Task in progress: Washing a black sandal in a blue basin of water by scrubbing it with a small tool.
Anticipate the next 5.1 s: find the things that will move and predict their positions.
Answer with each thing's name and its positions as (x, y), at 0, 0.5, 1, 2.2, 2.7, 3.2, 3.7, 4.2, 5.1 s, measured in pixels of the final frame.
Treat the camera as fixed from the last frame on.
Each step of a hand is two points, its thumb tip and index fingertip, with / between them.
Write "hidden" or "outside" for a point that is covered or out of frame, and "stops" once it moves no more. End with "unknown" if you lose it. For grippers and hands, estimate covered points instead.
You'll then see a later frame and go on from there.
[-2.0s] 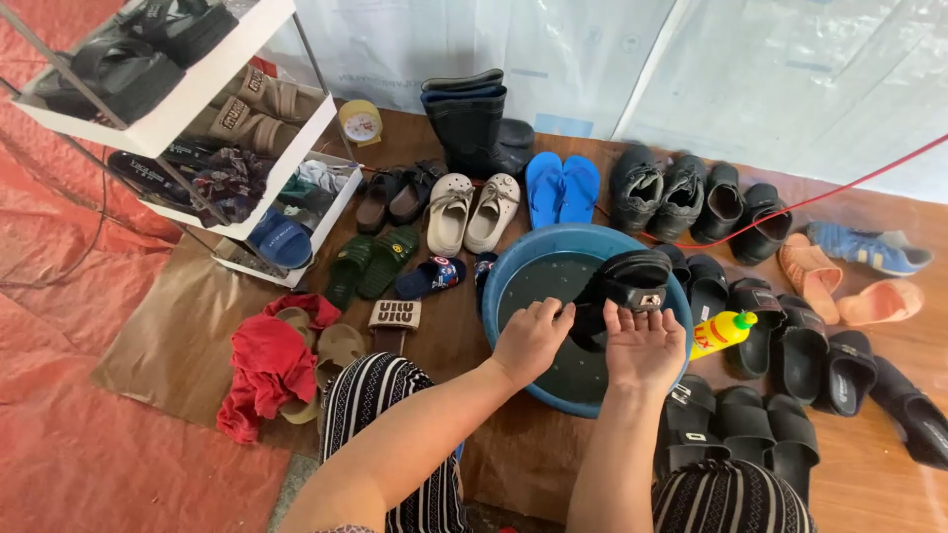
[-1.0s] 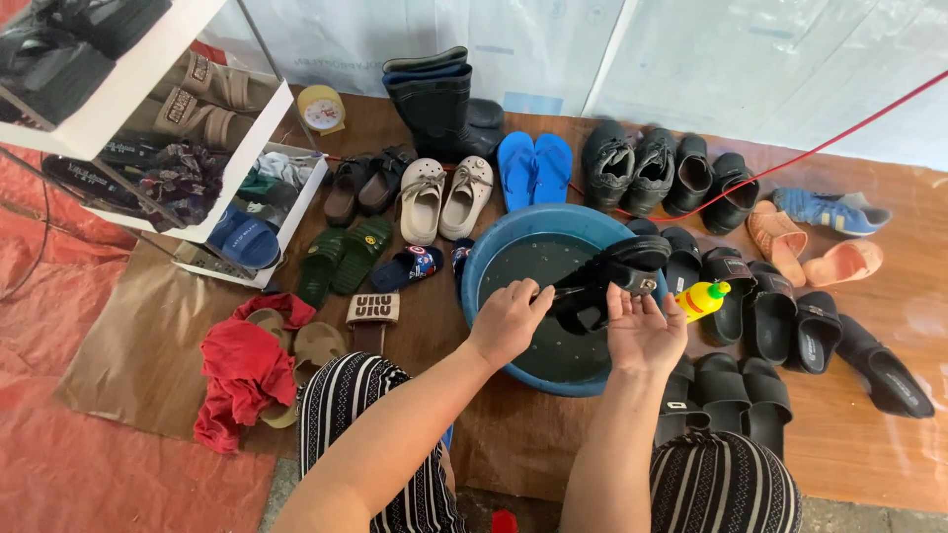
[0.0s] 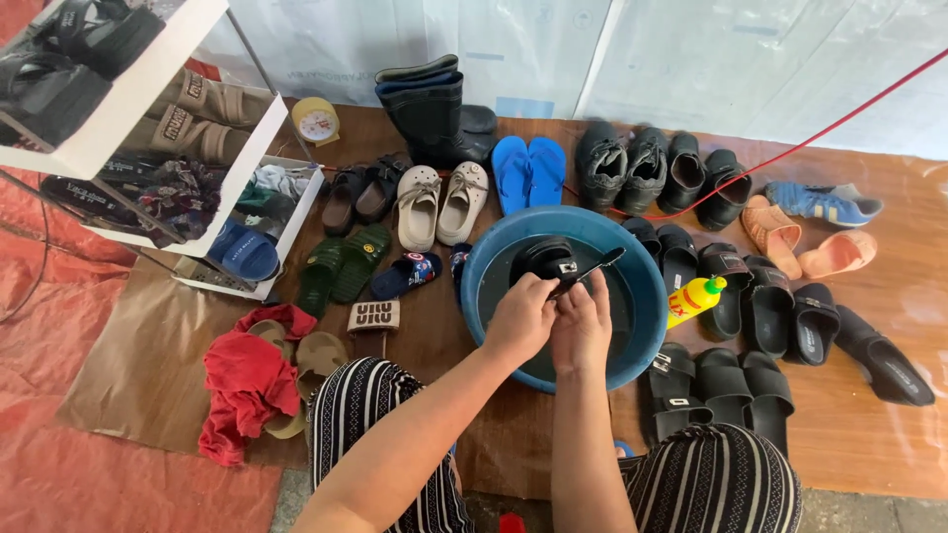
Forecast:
black two-strap sandal: (545, 266) (576, 277) (551, 274) (566, 271) (559, 274) (557, 275) (585, 275) (579, 278) (598, 274)
black toothbrush: (587, 272) (552, 256) (525, 191) (534, 237) (537, 242) (544, 246) (534, 260) (540, 275) (568, 319)
left hand: (549, 299)/(557, 281) (541, 277)/(522, 257) (519, 218)/(510, 231) (512, 253)/(504, 256) (517, 252)/(506, 263) (526, 256)/(514, 269) (519, 264)/(508, 277) (519, 271)/(509, 284) (540, 310)/(528, 325)
right hand: (576, 293)/(593, 272) (593, 300)/(622, 267) (624, 284)/(648, 252) (581, 306)/(596, 283) (581, 307)/(593, 284) (584, 308)/(591, 287) (607, 306)/(612, 292) (605, 303)/(608, 293) (618, 303)/(624, 292)

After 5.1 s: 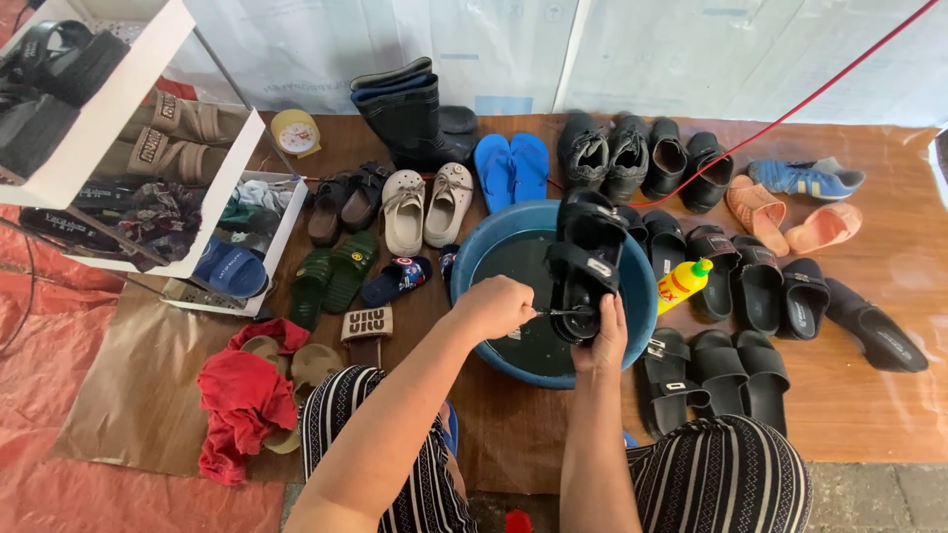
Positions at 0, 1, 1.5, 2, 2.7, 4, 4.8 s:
black two-strap sandal: (585, 265) (564, 266) (557, 267) (577, 263) (591, 262) (555, 245) (575, 268)
black toothbrush: (557, 312) (547, 294) (547, 284) (542, 279) (547, 311) (510, 212) (511, 224)
left hand: (529, 305)/(519, 321) (535, 301)/(523, 309) (528, 288)/(517, 299) (523, 285)/(515, 294) (524, 309)/(507, 315) (535, 248)/(524, 244) (527, 251)/(512, 254)
right hand: (607, 292)/(612, 281) (586, 295)/(596, 278) (581, 295)/(589, 281) (601, 292)/(608, 276) (613, 290)/(619, 277) (550, 306)/(582, 271) (587, 282)/(594, 288)

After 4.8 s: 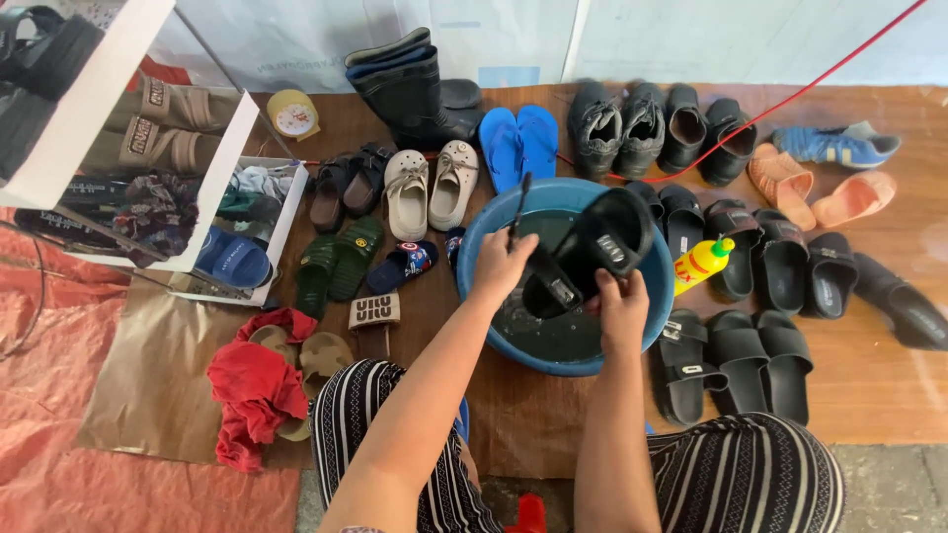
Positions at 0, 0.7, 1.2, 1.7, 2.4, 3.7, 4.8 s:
black two-strap sandal: (588, 255) (651, 284) (636, 284) (646, 286) (640, 288) (653, 285) (636, 280)
black toothbrush: (518, 210) (496, 278) (574, 308) (547, 316) (586, 321) (577, 318) (552, 302)
left hand: (537, 239)/(520, 241) (511, 289)/(508, 282) (564, 318)/(566, 320) (539, 326)/(544, 332) (575, 333)/(578, 333) (566, 327)/(566, 332) (541, 309)/(546, 318)
right hand: (600, 270)/(608, 275) (658, 301)/(660, 306) (645, 300)/(646, 308) (649, 303)/(659, 311) (647, 304)/(650, 313) (655, 305)/(664, 308) (644, 302)/(650, 305)

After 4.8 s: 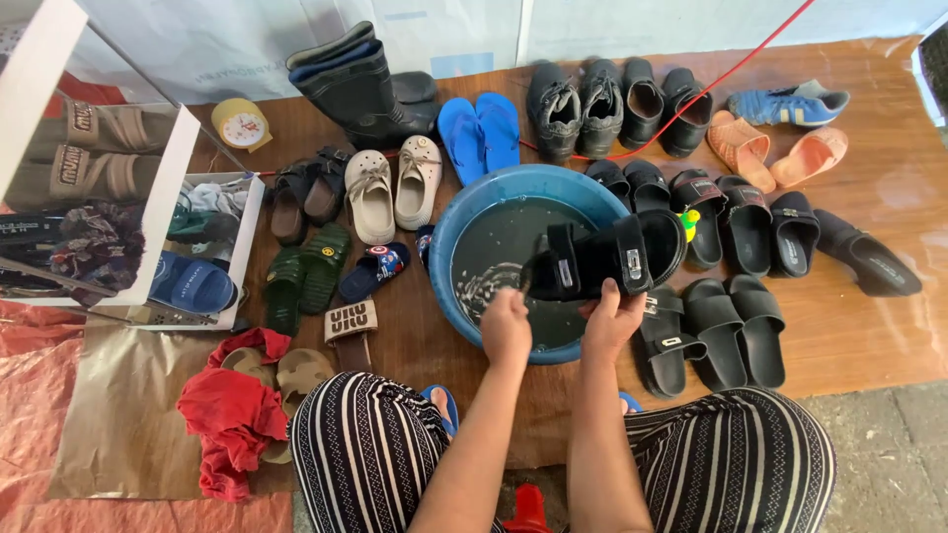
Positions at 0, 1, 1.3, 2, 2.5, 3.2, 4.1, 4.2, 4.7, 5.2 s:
black two-strap sandal: (604, 258) (585, 254) (559, 250) (551, 268) (546, 254) (573, 241) (617, 251) (619, 250) (631, 251) (621, 253)
black toothbrush: (524, 289) (546, 220) (542, 204) (531, 257) (481, 208) (489, 205) (563, 274) (550, 267) (561, 283) (559, 291)
left hand: (515, 297)/(520, 305) (552, 262)/(550, 256) (549, 255)/(546, 252) (509, 267)/(499, 275) (507, 250)/(488, 251) (510, 248)/(490, 239) (530, 288)/(522, 288) (524, 278)/(518, 283) (526, 295)/(519, 295) (526, 300)/(518, 306)
right hand: (614, 279)/(620, 280) (582, 275)/(594, 276) (582, 273)/(584, 267) (563, 285)/(567, 259) (577, 276)/(578, 258) (590, 260)/(602, 254) (589, 263)/(644, 265) (594, 262)/(649, 263) (613, 266)/(663, 272) (606, 266)/(648, 269)

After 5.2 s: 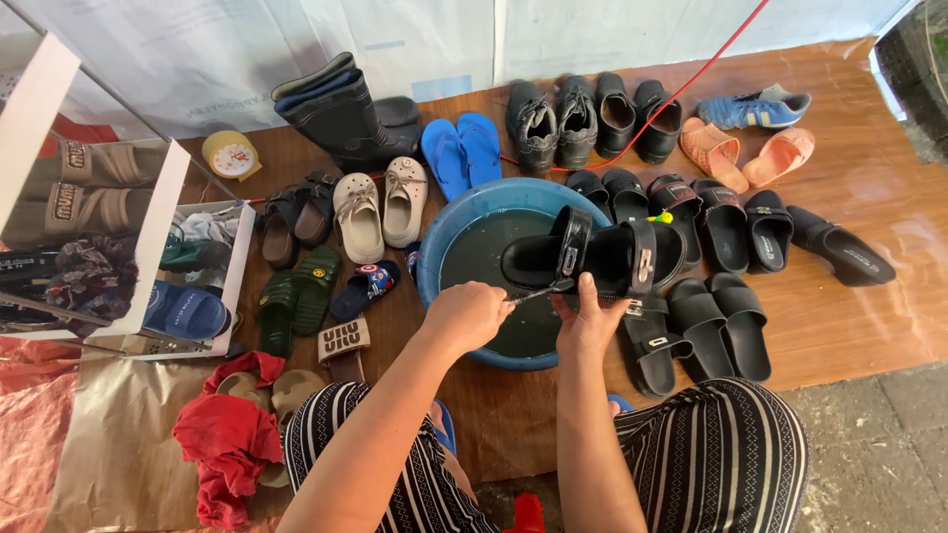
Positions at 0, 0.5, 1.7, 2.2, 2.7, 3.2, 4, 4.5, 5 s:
black two-strap sandal: (595, 256) (581, 253) (562, 260) (568, 261) (566, 262) (562, 263) (604, 268) (600, 270) (591, 265)
black toothbrush: (536, 295) (528, 257) (543, 246) (531, 270) (521, 267) (513, 246) (473, 305) (540, 245) (528, 261)
left hand: (505, 305)/(499, 312) (495, 276)/(488, 286) (523, 283)/(521, 292) (496, 280)/(488, 293) (496, 279)/(478, 294) (487, 260)/(474, 281) (478, 333)/(475, 342) (512, 260)/(512, 265) (500, 270)/(493, 284)
right hand: (581, 269)/(623, 270) (563, 268)/(604, 262) (538, 271)/(572, 261) (538, 281)/(567, 270) (538, 280)/(570, 271) (542, 281)/(572, 276) (584, 279)/(618, 280) (579, 283)/(613, 276) (568, 275)/(590, 275)

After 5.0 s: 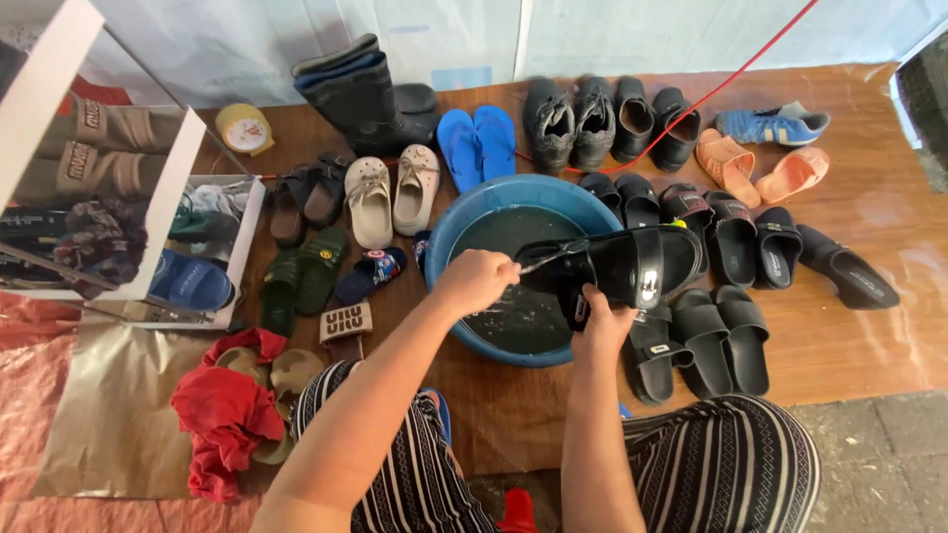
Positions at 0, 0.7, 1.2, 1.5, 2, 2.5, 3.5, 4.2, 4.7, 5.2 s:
black two-strap sandal: (610, 268) (588, 264) (596, 262) (596, 263) (594, 263) (591, 267) (556, 260) stops
black toothbrush: (547, 259) (536, 261) (540, 263) (546, 266) (539, 249) (541, 256) (570, 222) (575, 275) (531, 229) (538, 241)
left hand: (518, 266)/(509, 280) (512, 269)/(504, 281) (512, 271)/(505, 281) (515, 277)/(505, 285) (511, 261)/(501, 272) (515, 267)/(505, 275) (560, 264)/(547, 262) (532, 270)/(519, 280) (505, 239)/(485, 257) (513, 256)/(495, 267)
right hand: (587, 277)/(608, 278) (567, 278)/(602, 273) (575, 275)/(614, 271) (576, 273)/(613, 273) (578, 268)/(613, 272) (568, 273)/(608, 271) (518, 293)/(553, 263) (584, 283)/(567, 265) (585, 281)/(566, 275) (585, 282)/(564, 279)

